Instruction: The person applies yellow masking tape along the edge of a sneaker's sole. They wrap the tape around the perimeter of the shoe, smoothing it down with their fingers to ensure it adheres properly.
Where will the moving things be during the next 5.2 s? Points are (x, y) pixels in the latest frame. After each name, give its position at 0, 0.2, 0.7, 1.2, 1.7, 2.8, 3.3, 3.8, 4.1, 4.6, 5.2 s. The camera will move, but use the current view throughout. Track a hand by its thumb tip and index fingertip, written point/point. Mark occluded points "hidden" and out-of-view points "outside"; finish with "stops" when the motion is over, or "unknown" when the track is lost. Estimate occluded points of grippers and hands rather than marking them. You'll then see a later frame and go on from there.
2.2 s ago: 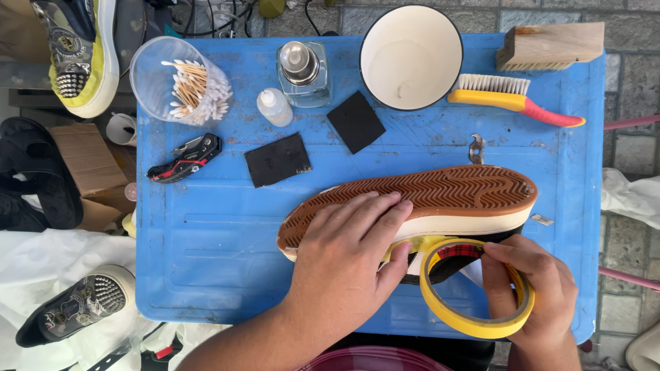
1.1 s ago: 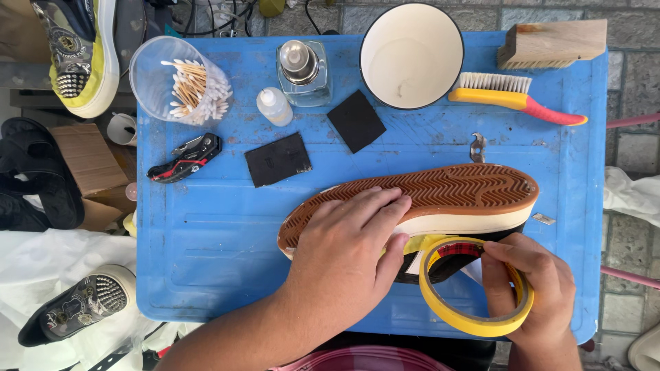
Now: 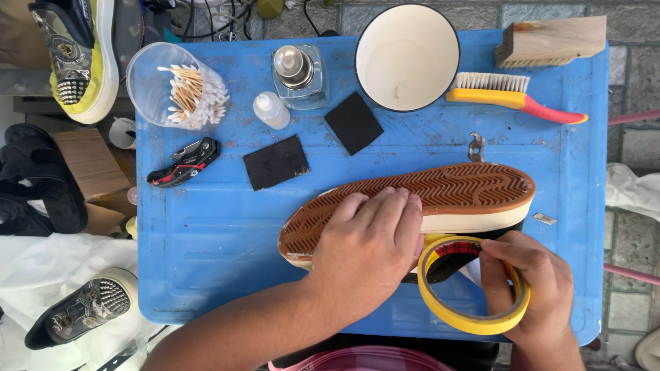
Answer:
yellow masking tape roll: (474, 284) (473, 287) (475, 286) (514, 281) (510, 283) (505, 283) (505, 282) (503, 283) (521, 280) (544, 272) (553, 262)
left hand: (417, 228)/(409, 198) (416, 241)/(411, 202) (425, 232)/(418, 193) (426, 236)/(417, 195) (419, 235)/(417, 195) (416, 238)/(413, 191) (433, 239)/(425, 185) (444, 232)/(433, 184) stops
right hand: (485, 248)/(495, 245) (483, 251)/(497, 246) (479, 249)/(499, 247) (517, 248)/(538, 246) (515, 247)/(537, 249) (512, 245)/(534, 245) (513, 245)/(535, 244) (506, 244)/(533, 247) (524, 243)/(552, 246) (550, 238)/(576, 241) (561, 228)/(586, 236)

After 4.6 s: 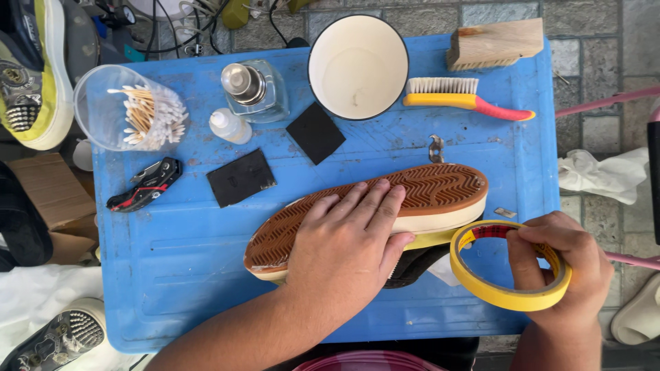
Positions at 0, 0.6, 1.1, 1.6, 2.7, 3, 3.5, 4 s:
yellow masking tape roll: (510, 265) (518, 255) (527, 245) (529, 239) (525, 230) (527, 228) (528, 225) (524, 220)
left hand: (406, 236)/(393, 188) (410, 236)/(394, 187) (413, 235)/(397, 188) (410, 238)/(396, 185) (447, 228)/(447, 180) (445, 228)/(448, 181) (440, 229)/(445, 182) (460, 235)/(441, 188)
right hand: (514, 231)/(536, 232) (523, 220)/(547, 227) (534, 215)/(557, 221) (521, 212)/(557, 214) (515, 202)/(561, 206) (515, 202)/(561, 203) (515, 200)/(561, 201) (514, 200)/(560, 193)

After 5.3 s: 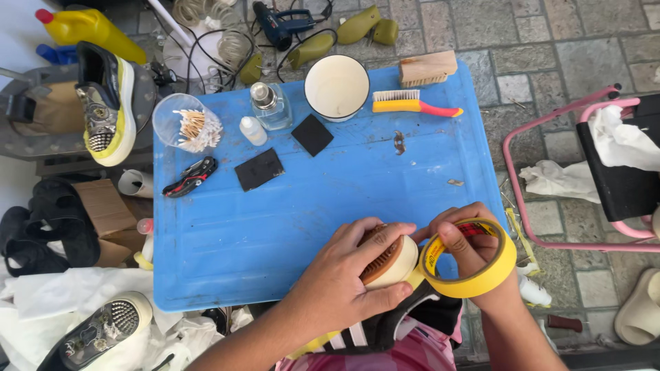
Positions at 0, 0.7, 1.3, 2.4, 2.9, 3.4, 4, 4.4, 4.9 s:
black sneaker with brown sole: (382, 289) (382, 295) (386, 304) (393, 311) (396, 251) (435, 212) (396, 217) (384, 207) (373, 201)
yellow masking tape roll: (468, 258) (470, 252) (462, 244) (453, 240) (498, 181) (536, 184) (430, 297) (359, 303) (372, 295)
left hand: (409, 292)/(410, 226) (412, 305)/(412, 230) (413, 317)/(416, 238) (414, 328)/(414, 250) (402, 289)/(417, 185) (407, 258)/(437, 179) (378, 318)/(393, 227) (354, 292)/(354, 245) (350, 283)/(346, 223)
right hand: (443, 228)/(445, 228) (449, 225)/(450, 226) (439, 219)/(438, 224) (432, 220)/(433, 226) (475, 161)/(474, 138) (548, 144)/(483, 165) (438, 259)/(427, 233) (355, 270)/(366, 253) (374, 261)/(386, 247)

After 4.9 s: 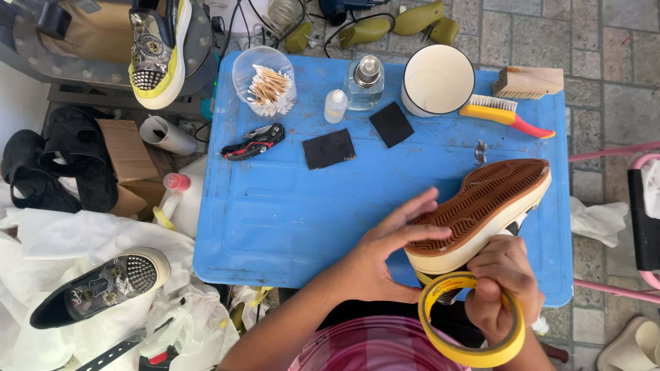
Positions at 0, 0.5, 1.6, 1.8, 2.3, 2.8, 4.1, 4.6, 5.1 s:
black sneaker with brown sole: (480, 216) (481, 212) (482, 209) (481, 210) (480, 209) (480, 209) (468, 205) (466, 203) (465, 200)
yellow masking tape roll: (471, 318) (475, 317) (496, 310) (497, 310) (486, 308) (484, 305) (473, 290) (463, 287) (467, 284)
left hand: (431, 297)/(446, 234) (438, 294)/(445, 233) (426, 271)/(447, 236) (425, 267)/(445, 234) (432, 277)/(441, 234) (433, 284)/(435, 236) (421, 272)/(410, 233) (419, 265)/(399, 230) (419, 264)/(399, 229)
right hand: (483, 283)/(487, 268) (487, 282)/(493, 265) (512, 277)/(520, 263) (514, 277)/(523, 263) (506, 273)/(514, 264) (505, 269)/(513, 264) (491, 251)/(501, 249) (459, 251)/(492, 245) (465, 244)/(492, 245)

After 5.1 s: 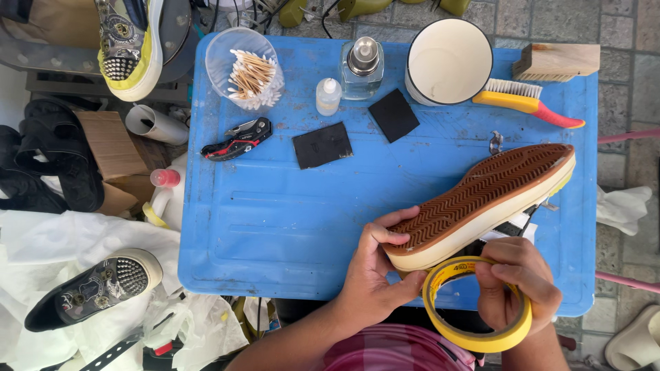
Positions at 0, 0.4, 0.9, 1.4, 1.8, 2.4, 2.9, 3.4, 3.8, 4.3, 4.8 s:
yellow masking tape roll: (477, 304) (482, 288) (475, 289) (475, 292) (491, 281) (494, 281) (497, 281) (489, 274) (489, 279) (513, 269) (504, 267)
left hand: (425, 277)/(404, 239) (415, 268)/(395, 232) (414, 267)/(411, 226) (422, 265)/(411, 231) (420, 263)/(409, 228) (431, 264)/(412, 229) (430, 262)/(414, 227) (428, 255)/(423, 212) (437, 255)/(434, 209) (439, 253)/(437, 211) (437, 247)/(432, 204)
right hand: (478, 257)/(510, 263) (486, 244)/(517, 250) (474, 248)/(509, 241) (472, 249)/(503, 249) (491, 241)/(519, 241) (498, 236)/(522, 228) (490, 241)/(528, 237) (488, 243)/(507, 240) (476, 243)/(514, 224) (512, 232)/(539, 232) (508, 228)/(535, 230)

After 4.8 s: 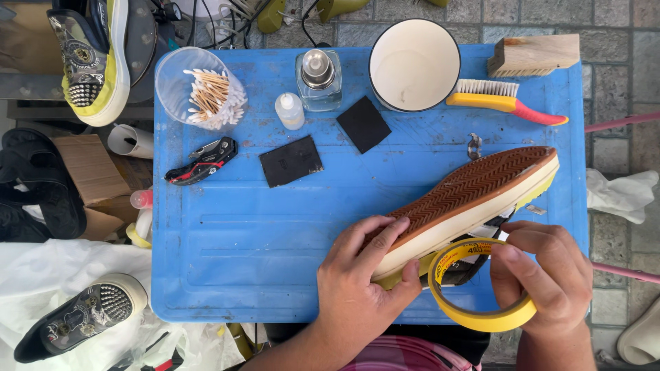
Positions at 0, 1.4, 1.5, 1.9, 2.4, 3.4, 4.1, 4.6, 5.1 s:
black sneaker with brown sole: (462, 215) (461, 214) (460, 213) (461, 214) (466, 212) (475, 217) (473, 215) (473, 212) (477, 211)
yellow masking tape roll: (484, 284) (483, 287) (491, 279) (496, 278) (495, 275) (499, 288) (513, 291) (510, 285) (513, 283)
left hand: (413, 263)/(403, 218) (421, 260)/(399, 227) (416, 258)/(397, 226) (417, 259)/(395, 227) (419, 250)/(397, 222) (441, 250)/(425, 211) (449, 270)/(434, 222) (449, 258)/(433, 226) (446, 257)/(430, 226)
right hand: (490, 238)/(514, 246) (483, 243)/(509, 246) (491, 237)/(517, 240) (501, 240)/(566, 228) (477, 239)/(555, 217) (500, 245)/(525, 239) (517, 249)/(539, 249) (495, 252)/(550, 240) (506, 244)/(555, 252)

